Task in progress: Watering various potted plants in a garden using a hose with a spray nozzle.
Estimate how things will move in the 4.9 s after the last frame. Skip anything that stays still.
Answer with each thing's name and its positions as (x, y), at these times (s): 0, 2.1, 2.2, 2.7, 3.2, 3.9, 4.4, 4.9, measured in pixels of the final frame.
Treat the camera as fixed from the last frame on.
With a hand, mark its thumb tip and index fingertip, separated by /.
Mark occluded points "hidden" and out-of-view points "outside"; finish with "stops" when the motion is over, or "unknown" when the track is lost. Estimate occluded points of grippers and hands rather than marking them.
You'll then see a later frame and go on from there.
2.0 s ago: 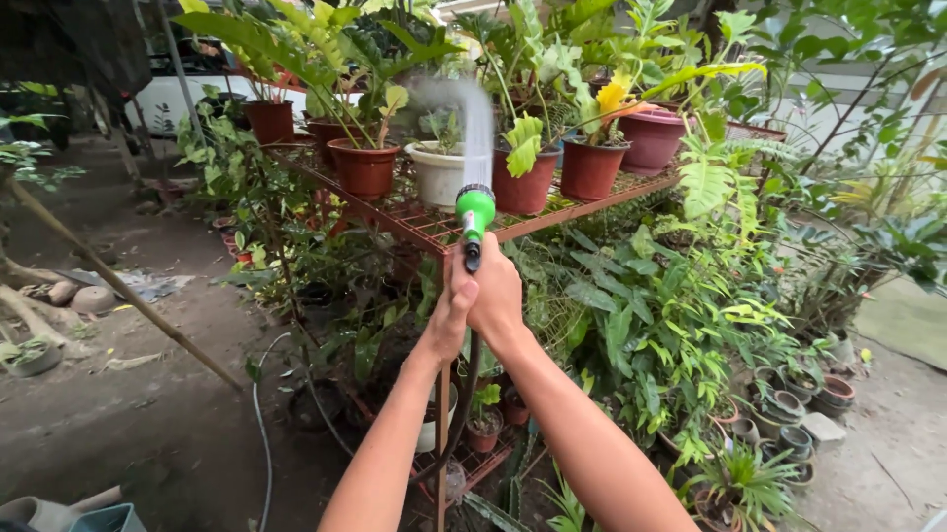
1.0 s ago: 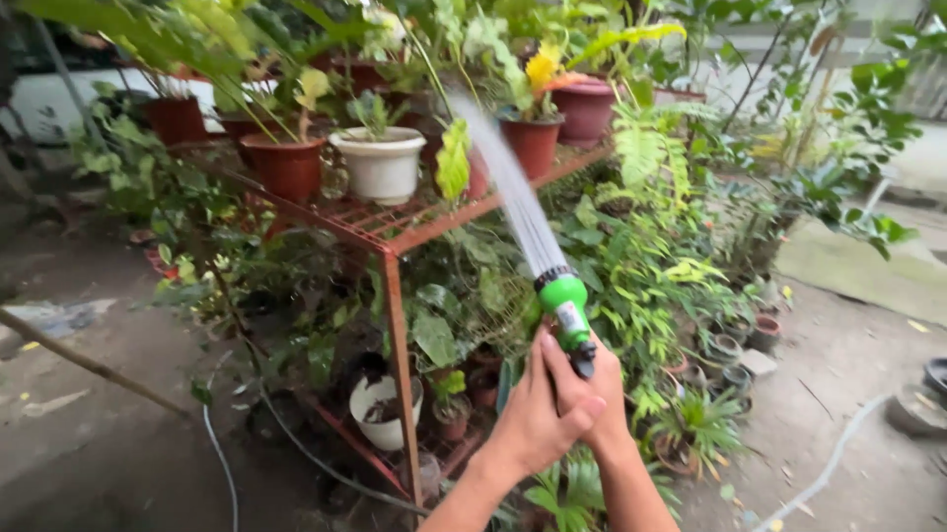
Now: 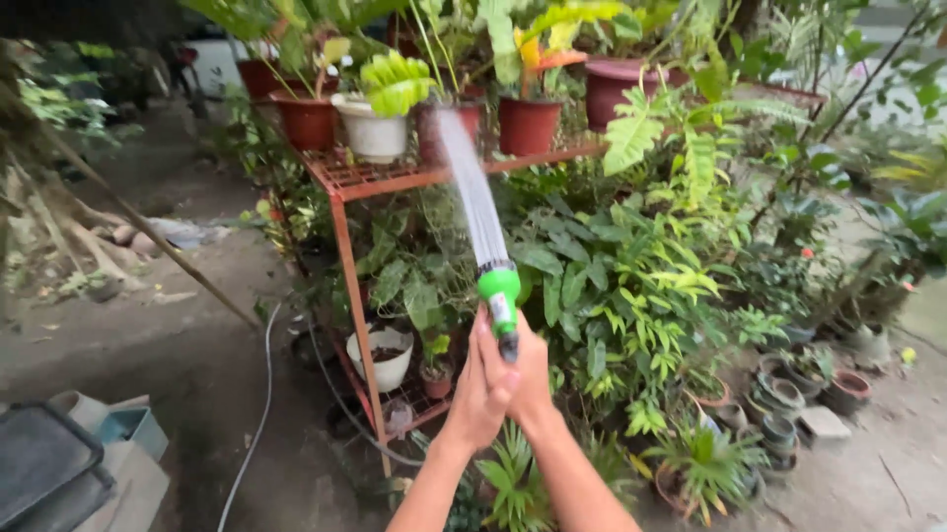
green spray nozzle with hose: (502, 299) (624, 307) (657, 285) (620, 216) (519, 225) (578, 181) (594, 190) (622, 227)
left hand: (520, 367)/(486, 298) outside/(562, 520) (576, 470)/(572, 445) (574, 194)/(605, 196) (465, 141)/(475, 132) (570, 193)/(583, 191) (634, 238)/(592, 201) (663, 281)/(622, 238)
right hand: (476, 326)/(481, 332) (603, 336)/(600, 336) (629, 313)/(626, 324) (599, 237)/(600, 256) (505, 255)/(514, 264) (572, 206)/(572, 210) (574, 218)/(577, 229) (601, 252)/(603, 261)

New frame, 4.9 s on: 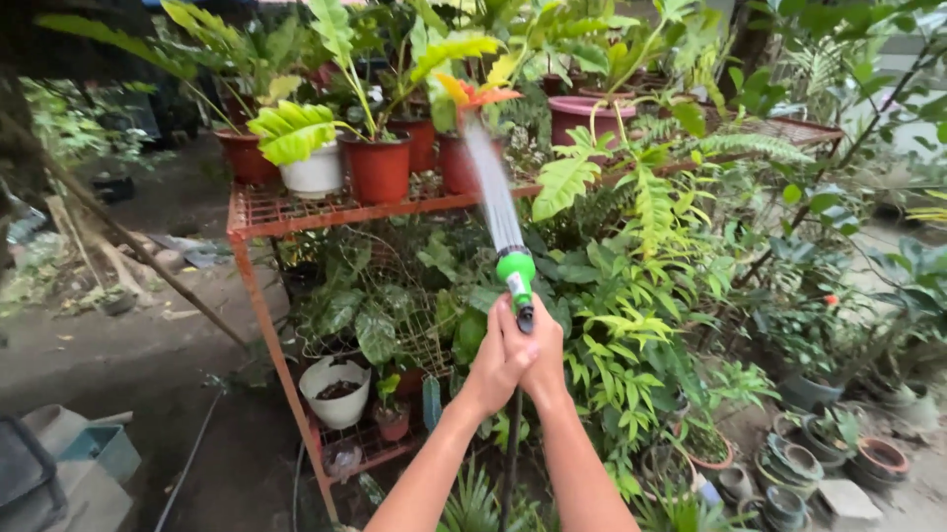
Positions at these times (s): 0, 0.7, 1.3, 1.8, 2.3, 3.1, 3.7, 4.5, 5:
green spray nozzle with hose: (518, 279) (526, 282) (528, 276) (525, 271) (546, 281) (708, 209) (719, 207) (731, 200) (719, 192)
left hand: (545, 348)/(518, 291) (549, 351)/(525, 293) (552, 346)/(517, 289) (554, 346)/(517, 285) (576, 358)/(545, 295) (752, 278)/(700, 221) (767, 271)/(714, 218) (772, 263)/(715, 211) (767, 256)/(703, 206)
right hand: (497, 305)/(505, 315) (499, 312)/(507, 321) (503, 306)/(511, 315) (499, 301)/(509, 312) (537, 306)/(543, 315) (678, 242)/(680, 254) (686, 235)/(686, 247) (701, 227)/(699, 245) (691, 218)/(692, 237)

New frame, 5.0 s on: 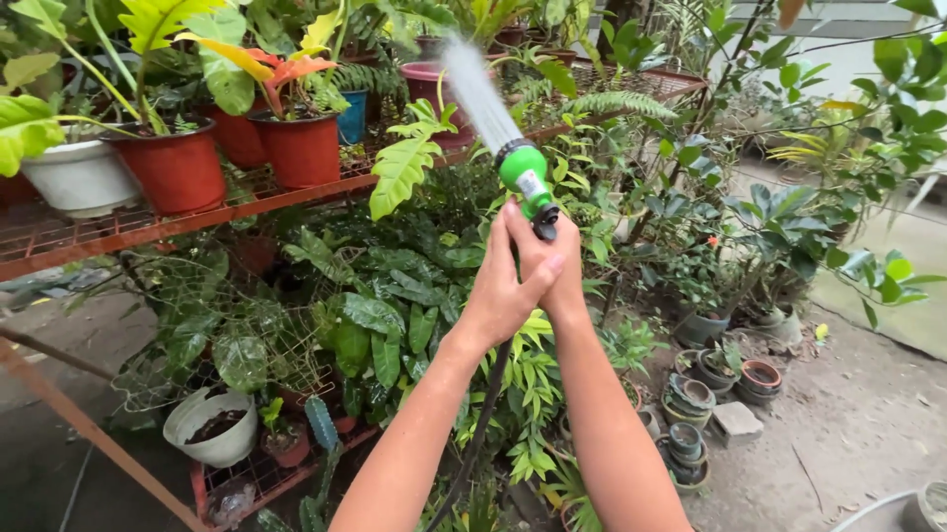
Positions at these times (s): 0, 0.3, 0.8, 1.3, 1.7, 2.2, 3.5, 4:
green spray nozzle with hose: (527, 179) (490, 184) (506, 181) (565, 174) (584, 164) (576, 168) (542, 155) (495, 158)
left hand: (569, 257)/(514, 196) (536, 258)/(480, 201) (560, 246)/(499, 193) (626, 231)/(553, 185) (628, 234)/(569, 179) (620, 229)/(561, 184) (578, 197)/(533, 167) (535, 193)/(492, 173)
right hand: (508, 210)/(512, 232) (470, 215)/(476, 241) (483, 210)/(495, 236) (541, 202)/(551, 228) (556, 193)/(557, 216) (555, 191)/(553, 216) (526, 176)/(526, 200) (492, 171)/(493, 192)

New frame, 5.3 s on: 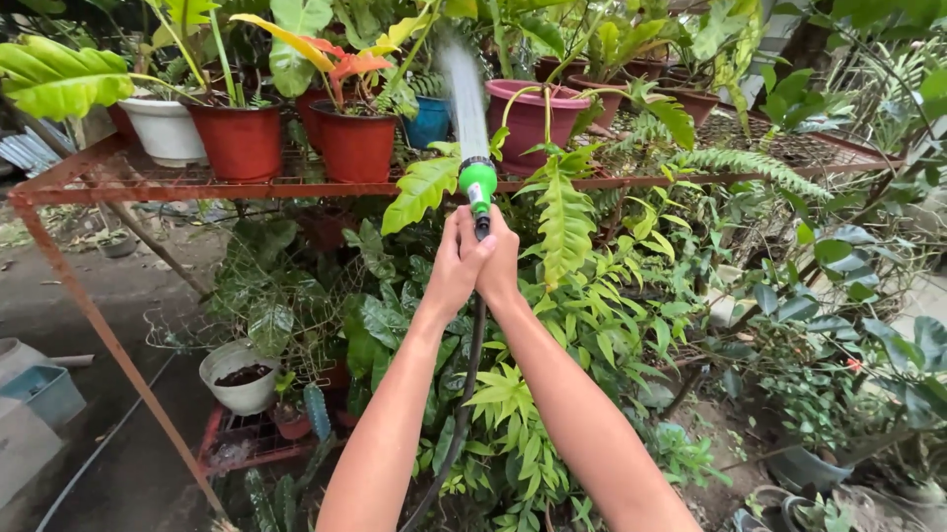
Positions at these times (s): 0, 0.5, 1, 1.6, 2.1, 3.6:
green spray nozzle with hose: (478, 189) (464, 185) (454, 181) (448, 181) (488, 194) (462, 162)
left hand: (502, 235)/(478, 204) (490, 234)/(467, 200) (477, 229)/(456, 199) (471, 229)/(451, 200) (496, 233)/(472, 200) (478, 205)/(458, 177)
right hand: (457, 211)/(463, 225) (444, 217)/(452, 226) (434, 215)/(444, 220) (430, 210)/(439, 214) (468, 213)/(465, 228) (459, 177)/(455, 198)

